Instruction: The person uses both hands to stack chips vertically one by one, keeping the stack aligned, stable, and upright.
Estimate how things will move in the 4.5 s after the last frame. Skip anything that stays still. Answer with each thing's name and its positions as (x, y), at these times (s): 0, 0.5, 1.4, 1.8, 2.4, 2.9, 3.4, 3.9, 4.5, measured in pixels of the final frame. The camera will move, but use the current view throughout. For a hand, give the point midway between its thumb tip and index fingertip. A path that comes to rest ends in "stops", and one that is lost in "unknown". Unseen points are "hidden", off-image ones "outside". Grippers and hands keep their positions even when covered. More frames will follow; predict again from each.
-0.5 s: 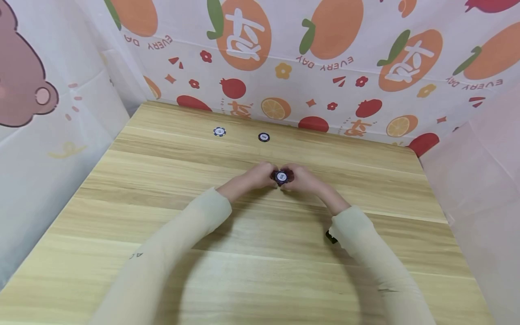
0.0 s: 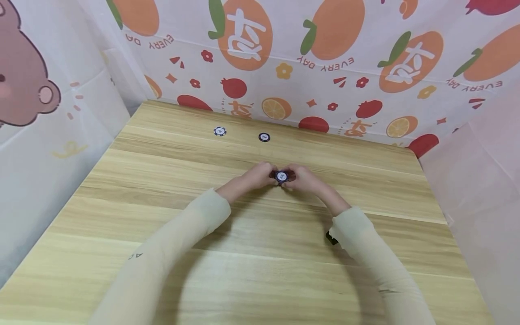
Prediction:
dark poker chip: (264, 137) (264, 137) (264, 137) (263, 141) (263, 149) (262, 151) (260, 151) (258, 153) (257, 156)
left hand: (264, 179) (263, 178) (252, 146) (249, 149) (248, 150) (247, 156) (244, 154) (244, 153) (245, 158)

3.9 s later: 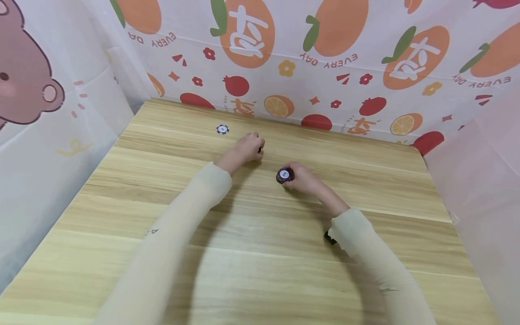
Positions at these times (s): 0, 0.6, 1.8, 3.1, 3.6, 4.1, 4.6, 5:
dark poker chip: (260, 151) (259, 154) (270, 164) (287, 172) stops
left hand: (247, 151) (248, 156) (257, 168) (273, 172) (275, 173) (266, 175) stops

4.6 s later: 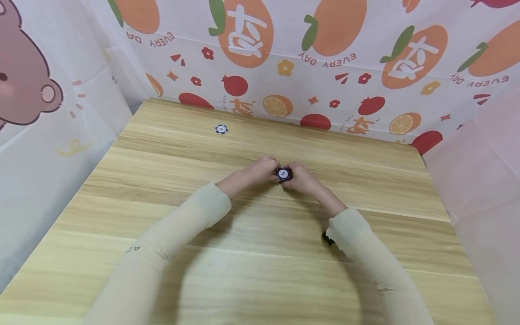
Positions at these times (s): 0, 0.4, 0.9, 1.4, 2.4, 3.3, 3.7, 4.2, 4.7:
left hand: (265, 176) (265, 176) (264, 177) (263, 177) (264, 175) (265, 176) (260, 172) (222, 138) (215, 132)

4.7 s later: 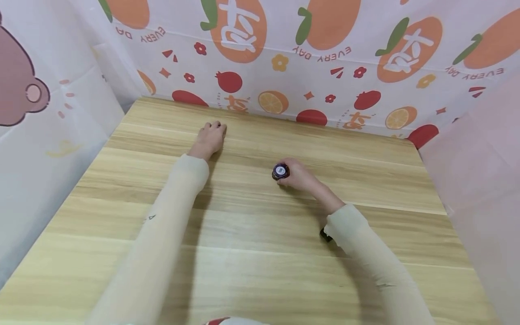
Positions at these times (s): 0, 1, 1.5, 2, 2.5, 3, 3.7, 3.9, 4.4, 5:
white and blue poker chip: (218, 125) (222, 135) (231, 137) (242, 145) (251, 152) (267, 160) (275, 165) (277, 167) (280, 169) (282, 170)
left hand: (210, 129) (207, 138) (215, 139) (227, 146) (238, 153) (254, 161) (263, 167) (265, 168) (267, 170) (269, 170)

